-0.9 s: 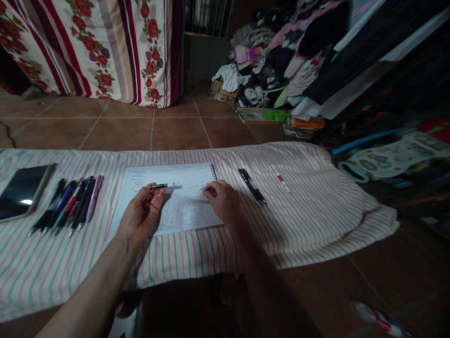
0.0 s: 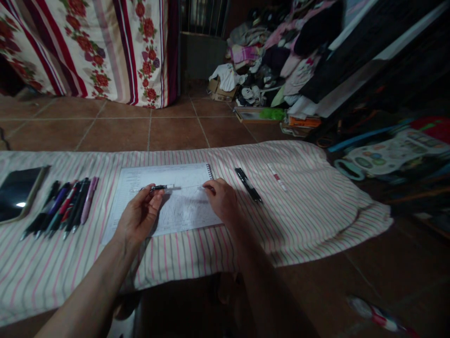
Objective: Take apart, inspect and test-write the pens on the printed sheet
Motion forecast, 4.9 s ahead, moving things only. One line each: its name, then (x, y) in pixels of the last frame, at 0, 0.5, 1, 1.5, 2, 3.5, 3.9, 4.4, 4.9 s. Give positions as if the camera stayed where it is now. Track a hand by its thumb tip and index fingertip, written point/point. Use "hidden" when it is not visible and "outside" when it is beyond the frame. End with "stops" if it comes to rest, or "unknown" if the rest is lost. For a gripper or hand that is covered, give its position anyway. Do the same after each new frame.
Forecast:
black and clear pen barrel: (157, 188) (156, 188) (157, 187) (158, 187) (159, 188) (159, 188) (160, 188) (168, 190) (170, 195)
left hand: (150, 190)/(152, 187) (149, 190)/(151, 185) (151, 190)/(152, 185) (153, 191)/(152, 186) (153, 191)/(154, 188) (152, 192)/(153, 187) (152, 193)/(151, 190) (159, 193)/(158, 190) (171, 203)/(167, 191)
right hand: (207, 189)/(203, 188) (206, 190)/(201, 189) (209, 189)/(204, 187) (203, 191)/(201, 189) (203, 192)/(201, 190) (216, 185)/(209, 182) (212, 186)/(206, 181) (184, 192)/(183, 187) (194, 191)/(193, 194)

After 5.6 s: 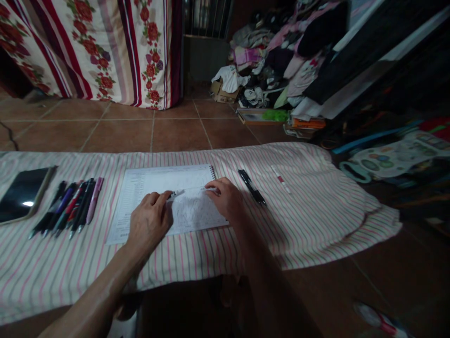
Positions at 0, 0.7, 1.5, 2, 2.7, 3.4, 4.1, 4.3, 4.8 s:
left hand: (168, 207)/(173, 193) (174, 202)/(173, 196) (179, 203)/(179, 196) (177, 205)/(176, 199) (174, 205)/(174, 199) (179, 205)/(179, 200) (178, 206)/(178, 200) (178, 205)/(177, 200) (172, 204)/(173, 198)

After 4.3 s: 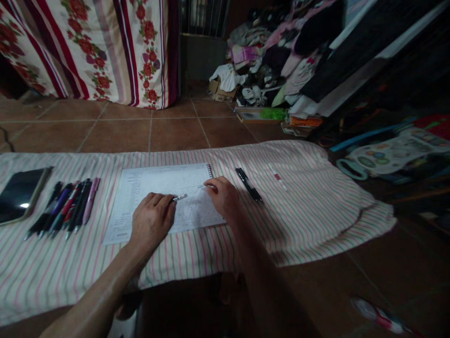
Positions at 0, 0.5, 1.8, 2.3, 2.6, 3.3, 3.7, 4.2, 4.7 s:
black and clear pen barrel: (173, 199) (168, 198) (167, 199) (153, 208) stops
thin white ink refill: (195, 189) (195, 189) (195, 189) (193, 188) (201, 188) (204, 188) (205, 187) (199, 186) (191, 184)
left hand: (175, 204)/(174, 199) (170, 203)/(170, 197) (173, 204)/(176, 197) (183, 196)/(184, 190) (186, 192)/(186, 188) (192, 192)/(192, 187) (191, 191)/(191, 190) (192, 188)/(190, 188) (184, 187)/(184, 186)
right hand: (208, 187)/(204, 185) (201, 186)/(199, 186) (200, 189)/(198, 189) (210, 184)/(205, 181) (215, 183)/(210, 179) (217, 184)/(211, 179) (218, 183)/(212, 179) (211, 189)/(206, 186) (200, 193)/(192, 187)

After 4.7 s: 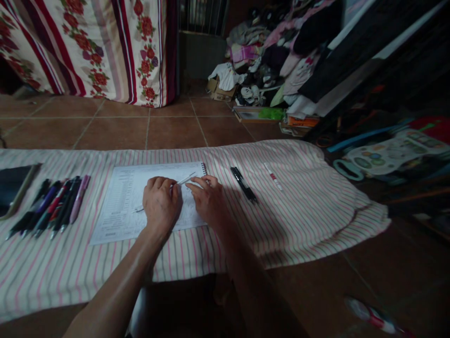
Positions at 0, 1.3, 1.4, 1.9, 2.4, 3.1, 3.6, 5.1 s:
thin white ink refill: (181, 182) (197, 178) (202, 179) (215, 177) (187, 182) (163, 188) (157, 182) (151, 184)
left hand: (176, 185)/(177, 185) (180, 188)/(182, 185) (182, 190)/(184, 186) (187, 191)/(190, 189) (180, 193)/(182, 188) (165, 191)/(165, 183) (157, 183)/(159, 178) (147, 182)/(148, 180)
right hand: (193, 191)/(185, 185) (200, 172)/(195, 174) (209, 171)/(204, 173) (222, 170)/(217, 173) (192, 182)/(190, 181) (181, 178)/(180, 181) (195, 182)/(195, 179) (190, 186)/(192, 188)

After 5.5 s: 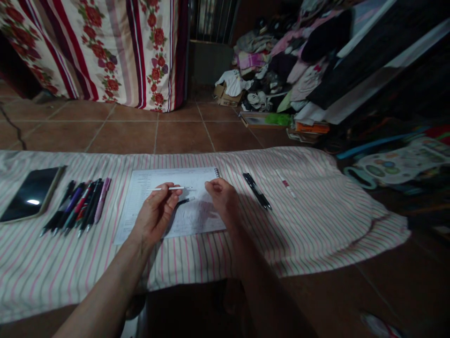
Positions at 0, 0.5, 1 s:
right hand: (208, 183)/(208, 187) (220, 181)/(218, 178) (208, 182)/(208, 179)

